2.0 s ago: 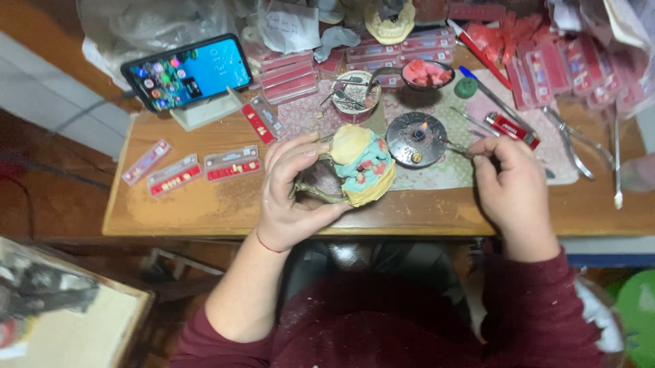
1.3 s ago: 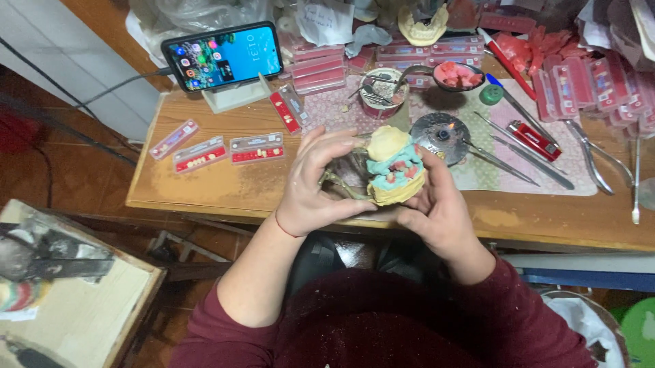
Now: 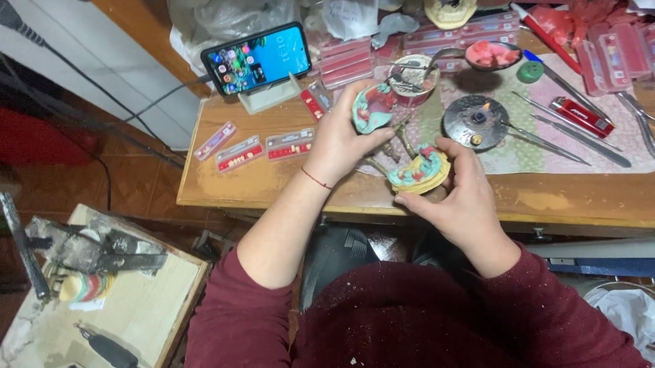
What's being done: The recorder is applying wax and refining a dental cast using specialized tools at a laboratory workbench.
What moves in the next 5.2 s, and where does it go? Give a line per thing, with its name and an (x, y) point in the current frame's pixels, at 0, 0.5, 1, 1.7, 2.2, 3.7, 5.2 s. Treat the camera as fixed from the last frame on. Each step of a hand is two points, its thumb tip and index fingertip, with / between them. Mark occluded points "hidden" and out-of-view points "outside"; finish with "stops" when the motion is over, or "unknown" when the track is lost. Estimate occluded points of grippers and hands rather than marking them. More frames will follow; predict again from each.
articulator with dental casts: (397, 143) (383, 143) (374, 152) (366, 143) stops
red and clear denture tooth case: (239, 154) (239, 154) (239, 154) (239, 155) (234, 165) (231, 166) (227, 164)
left hand: (392, 134)/(374, 83) (375, 123)/(349, 89) (350, 159)/(313, 121) (218, 162)/(217, 150) (208, 175)/(207, 163) (229, 179)/(223, 173) (211, 157)/(196, 144)
right hand: (400, 198)/(442, 141) (391, 201)/(431, 144) (401, 207)/(440, 153) (257, 239)/(247, 196) (249, 225)/(249, 187) (247, 225)/(251, 190) (248, 220)/(256, 189)

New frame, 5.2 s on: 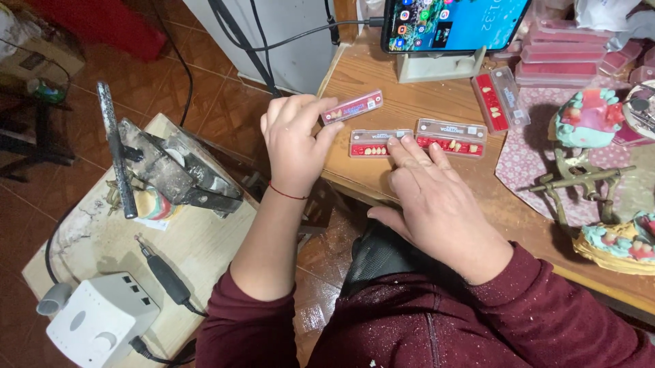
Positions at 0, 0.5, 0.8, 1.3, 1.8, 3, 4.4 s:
left hand: (343, 125)/(334, 104) (340, 126)/(330, 105) (338, 126)/(328, 106) (335, 131)/(323, 113) (351, 143)/(348, 131) (361, 167)/(358, 155) (542, 197)/(529, 150)
right hand: (375, 217)/(399, 185) (374, 216)/(396, 185) (371, 217)/(392, 183) (369, 222)/(391, 184) (367, 218)/(389, 186) (370, 218)/(388, 187) outside

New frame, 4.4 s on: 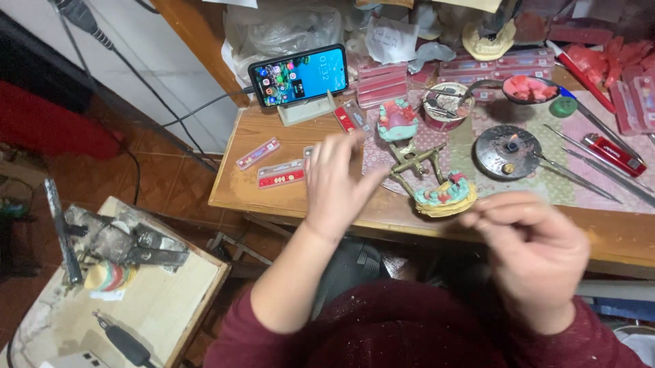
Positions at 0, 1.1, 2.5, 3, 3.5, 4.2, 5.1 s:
articulator with dental casts: (420, 162) (423, 164) (429, 216) (423, 217) (423, 217) (423, 220) (392, 150)
small artificial tooth: hidden hidden (472, 178) (469, 177) (467, 177) (467, 171) (524, 204)
left hand: (390, 173)/(368, 143) (421, 152)/(407, 114) (454, 204)/(462, 164) (453, 202)/(458, 168) (451, 204)/(458, 167) (447, 201)/(453, 167) (387, 132)/(375, 100)
right hand: (485, 221)/(488, 224) (551, 201)/(553, 202) (472, 185)/(468, 174) (468, 182)/(468, 173) (467, 183)/(468, 178) (466, 176)/(465, 172) (528, 210)/(533, 199)

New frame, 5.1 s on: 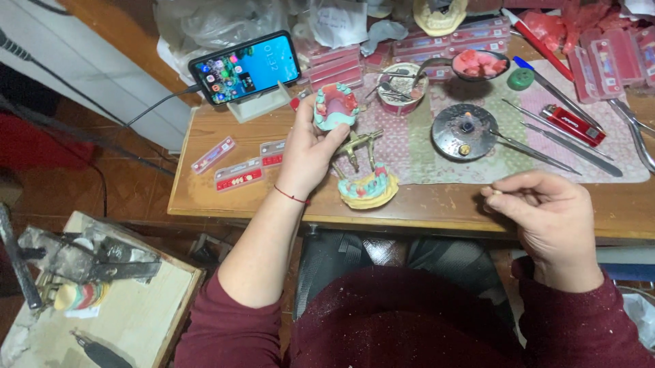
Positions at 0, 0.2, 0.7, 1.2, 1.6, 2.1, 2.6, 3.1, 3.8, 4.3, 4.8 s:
articulator with dental casts: (353, 146) (351, 145) (343, 144) (292, 176) (292, 176) (292, 176) (292, 176) hidden hidden hidden hidden
small artificial tooth: (491, 191) (491, 190) (495, 181) (277, 288) (181, 355) (167, 365) outside outside outside outside outside
rotary dental handpiece: (100, 354) (100, 354) (100, 354) (100, 354) (100, 354) (115, 344) (159, 319) outside outside outside outside
left hand: (347, 127)/(331, 94) (346, 130)/(331, 94) (325, 127)/(290, 95) (268, 306)/(256, 293) (169, 366)/(168, 363) outside outside/(127, 365) outside outside outside outside
right hand: (496, 198)/(500, 186) (494, 194)/(503, 193) (499, 186)/(497, 182) (297, 282)/(298, 278) (198, 350)/(197, 344) (137, 349)/(128, 323) (155, 323)/(166, 323) outside/(167, 367) outside outside/(184, 364) outside/(187, 362)

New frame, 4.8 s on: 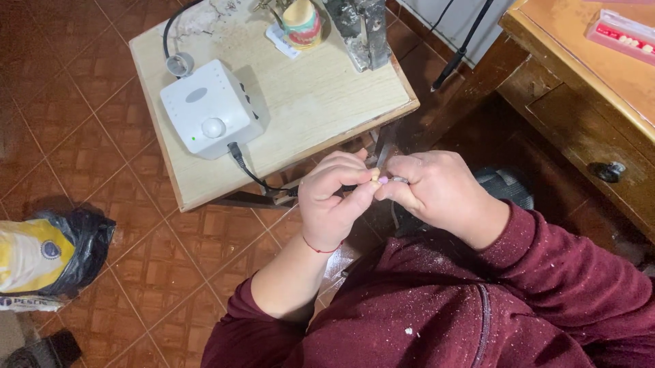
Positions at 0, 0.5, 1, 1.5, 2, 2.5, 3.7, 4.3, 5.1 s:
rotary dental handpiece: (399, 181) (400, 172) (396, 177) (397, 176) (402, 176) (404, 174) (408, 174) stops
left hand: (377, 184)/(371, 178) (375, 177)/(371, 171) (375, 177)/(373, 174) (376, 178)/(373, 173) (377, 175)/(377, 172) (377, 173)/(375, 169) (381, 176)/(381, 171) stops
right hand: (376, 194)/(395, 183) (376, 187)/(402, 176) (375, 188)/(380, 189) (376, 188)/(390, 185) (380, 187)/(398, 183) (380, 185)/(403, 177) (381, 187)/(403, 177) (382, 186)/(407, 176) (383, 183)/(408, 174)

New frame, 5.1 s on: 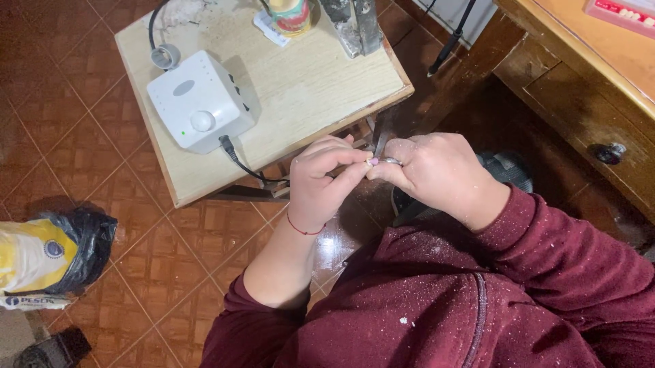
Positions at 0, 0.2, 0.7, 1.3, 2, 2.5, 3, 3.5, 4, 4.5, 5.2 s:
right hand: (370, 175)/(397, 165) (369, 174)/(400, 166) (368, 177)/(383, 170) (368, 176)/(390, 170) (369, 173)/(393, 166) (367, 174)/(391, 165) (368, 173)/(397, 162) (368, 171)/(395, 160) (369, 169)/(375, 169) (369, 168)/(387, 166) (369, 177)/(390, 166)

